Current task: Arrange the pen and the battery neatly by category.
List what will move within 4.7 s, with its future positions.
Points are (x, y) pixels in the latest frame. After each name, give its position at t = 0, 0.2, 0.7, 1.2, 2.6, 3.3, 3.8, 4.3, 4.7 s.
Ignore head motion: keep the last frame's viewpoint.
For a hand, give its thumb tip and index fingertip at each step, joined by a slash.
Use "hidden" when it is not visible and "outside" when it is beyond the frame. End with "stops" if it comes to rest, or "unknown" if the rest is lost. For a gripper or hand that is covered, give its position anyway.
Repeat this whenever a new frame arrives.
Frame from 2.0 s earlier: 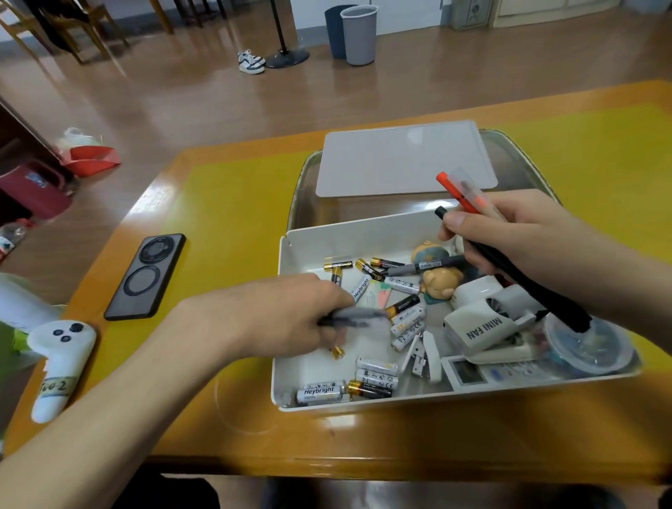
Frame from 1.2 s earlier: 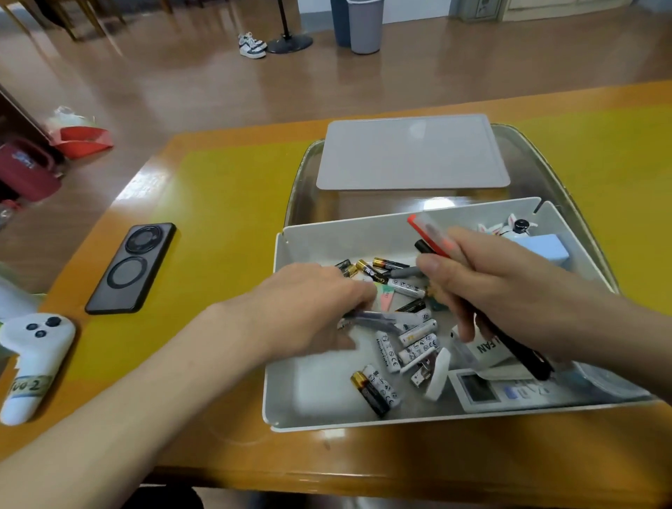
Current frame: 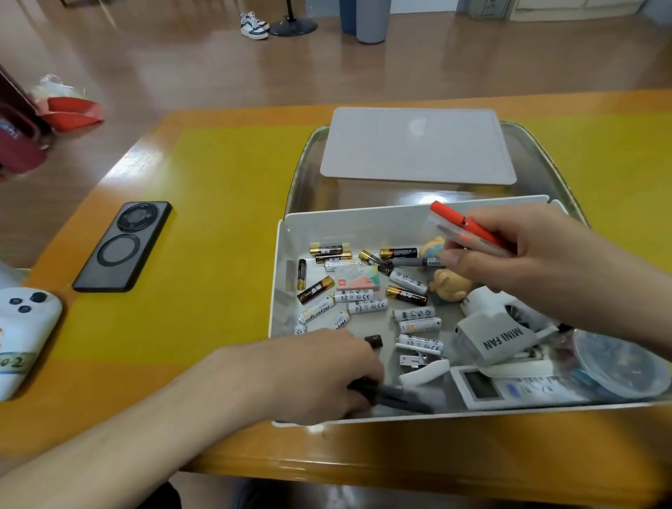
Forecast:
bunch of red, black and clear pens: (488, 239) (472, 239) (423, 267) (358, 358) (366, 412) stops
bunch of black and gray pens: (386, 395) (397, 398) (366, 388) stops
gray gel pen: (415, 261) (415, 261) (415, 261) (415, 261) (415, 261) (447, 255) (417, 275) (363, 312) (321, 398)
small white stapler: (423, 369) (423, 369) (423, 369) hidden (402, 340) (403, 276) stops
black and gold battery: hidden hidden (370, 373) (323, 315) hidden hidden hidden (313, 338) (313, 338)
left hand: (371, 399)/(357, 400) (388, 404)/(406, 394) (355, 355)/(345, 353) (318, 309)/(310, 304) (357, 335)/(343, 318) (378, 297)/(358, 292) (401, 326)/(377, 311) (342, 299)/(344, 297) (335, 294)/(341, 289)
right hand: (443, 254)/(473, 272) (430, 256)/(462, 274) (395, 289)/(419, 302) (340, 394)/(355, 376) (398, 361)/(406, 333) (433, 263)/(429, 253) (420, 237)/(414, 230) (388, 317)/(376, 320) (331, 388)/(334, 381)

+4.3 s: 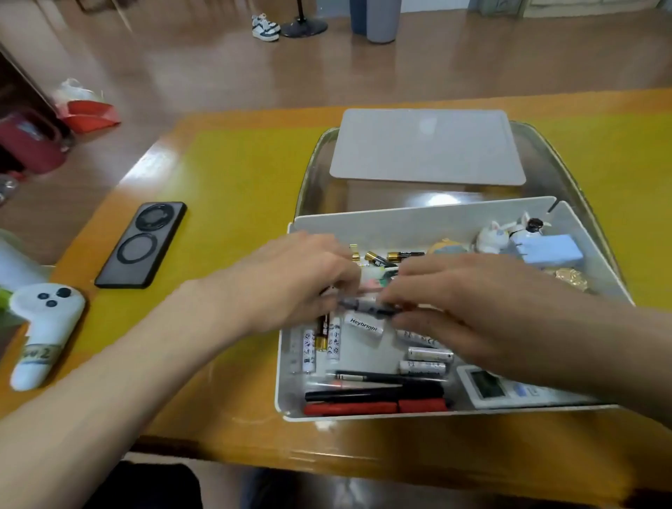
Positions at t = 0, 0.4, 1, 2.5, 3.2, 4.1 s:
gray gel pen: (370, 307) (331, 389) (361, 379) stops
small white stapler: (408, 275) (408, 275) (408, 275) (419, 334) (408, 319) (410, 326)
left hand: (350, 297)/(352, 295) (343, 292)/(349, 288) (382, 291)/(370, 274) (320, 329)/(352, 323) (351, 321)/(339, 298) (375, 359)/(375, 347)
right hand: (394, 314)/(383, 317) (339, 382)/(342, 376) (413, 290)/(399, 274) (432, 350)/(410, 322) (415, 314)/(404, 294) (434, 353)/(443, 327)

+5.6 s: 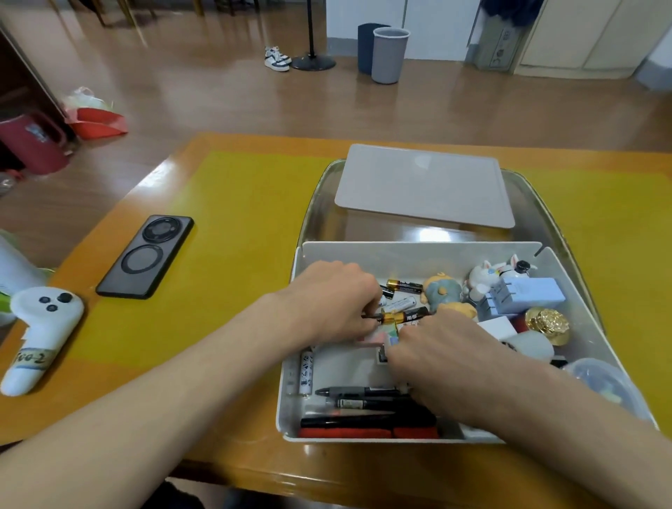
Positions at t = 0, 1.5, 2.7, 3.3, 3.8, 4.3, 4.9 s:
black and gold battery: (404, 315) (404, 315) (361, 352) (371, 332) hidden hidden hidden
left hand: (380, 323)/(366, 311) (319, 380)/(330, 340) (327, 289)/(345, 286) (325, 298)/(336, 287) (322, 297)/(330, 294) (351, 295)/(341, 279) (328, 297)/(341, 293)
right hand: (406, 373)/(406, 368) (404, 350)/(407, 350) (363, 340)/(362, 345) (369, 334)/(373, 325) (372, 322)/(369, 322) (373, 287)/(378, 278) (366, 296)/(374, 294)

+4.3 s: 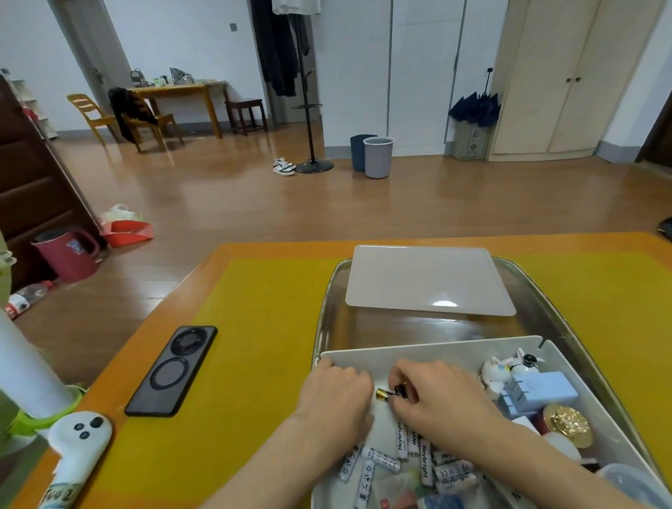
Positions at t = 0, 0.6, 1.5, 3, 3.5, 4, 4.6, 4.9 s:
black and gold battery: (421, 387) (421, 387) (421, 387) (421, 387) (419, 394) (405, 398) (410, 396) (412, 395)
left hand: (370, 401)/(359, 384) (349, 405)/(361, 399) (332, 361)/(337, 357) (349, 412)/(353, 401) (354, 395)/(364, 384) (363, 402)/(363, 402) (362, 403)/(366, 393) (374, 430)/(373, 401)
right hand: (391, 393)/(394, 382) (385, 401)/(393, 397) (356, 431)/(356, 419) (451, 434)/(448, 414) (436, 432)/(437, 399) (390, 422)/(429, 407) (383, 438)/(401, 400) (388, 443)/(401, 406)

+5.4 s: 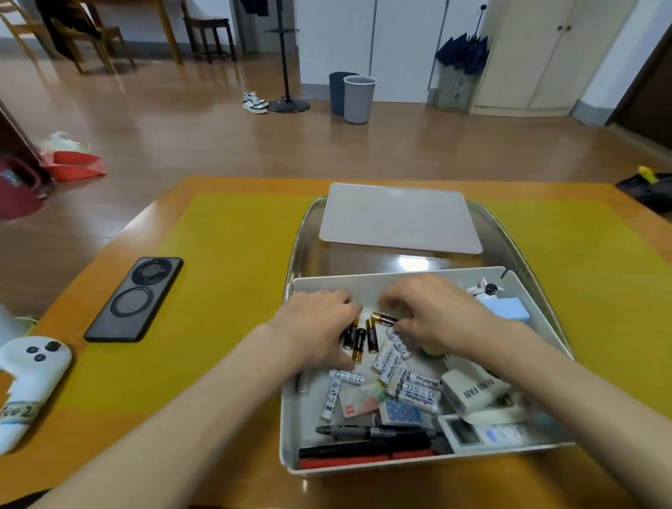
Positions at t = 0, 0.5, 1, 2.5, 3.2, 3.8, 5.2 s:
white Heybright battery: (331, 399) (331, 399) (331, 399) (331, 399) (331, 399) (331, 399) (322, 409)
white battery: (398, 343) (398, 343) (398, 343) hidden (370, 338) (374, 326) (374, 326)
black and gold battery: (384, 319) (381, 318) (408, 309) (367, 325) stops
black and gold battery: (359, 344) (363, 331) (376, 332) (352, 329) (347, 330) (347, 330) hidden
left hand: (356, 365)/(354, 316) (365, 340)/(354, 322) (385, 346)/(373, 320) (346, 341)/(339, 316) (329, 332)/(328, 324) (319, 322)/(327, 324) (345, 361)/(350, 343)
right hand: (393, 321)/(383, 303) (396, 317)/(390, 313) (414, 302)/(406, 296) (368, 312)/(372, 311) (373, 336)/(372, 329) (386, 317)/(391, 319) (407, 340)/(400, 325)

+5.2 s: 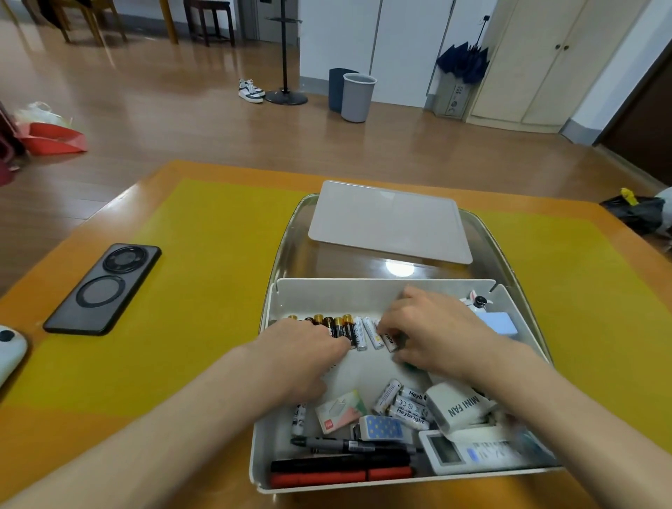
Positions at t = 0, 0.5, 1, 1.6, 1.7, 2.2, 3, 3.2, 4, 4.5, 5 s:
white Heybright battery: (299, 419) (288, 411) (288, 411) (288, 411) (288, 411) (288, 411) (288, 411) (288, 411) (288, 411) (288, 411) (292, 403)
white battery: (324, 381) (324, 381) (322, 375) (399, 310) (394, 314) (383, 335) hidden hidden hidden hidden hidden
thick white battery: (386, 397) (386, 397) (386, 397) (386, 397) (386, 397) (386, 397) (386, 397) (386, 397) (352, 360) (259, 405) hidden
left hand: (326, 368)/(333, 350) (319, 337)/(315, 326) (298, 318)/(311, 323) (297, 324)/(306, 328) (301, 324)/(305, 327) (300, 321)/(311, 321) (344, 346)/(323, 325) (345, 343)/(327, 320) (316, 332)/(305, 330) (287, 331)/(281, 332) (263, 276)/(254, 289)
right hand: (392, 350)/(385, 333) (372, 336)/(369, 324) (335, 370)/(325, 363) (401, 314)/(400, 302) (397, 315)/(399, 307) (384, 343)/(378, 325) (354, 339)/(364, 326) (365, 352)/(367, 337) (369, 339)/(366, 339) (308, 387)/(325, 372) (272, 432)/(288, 393)

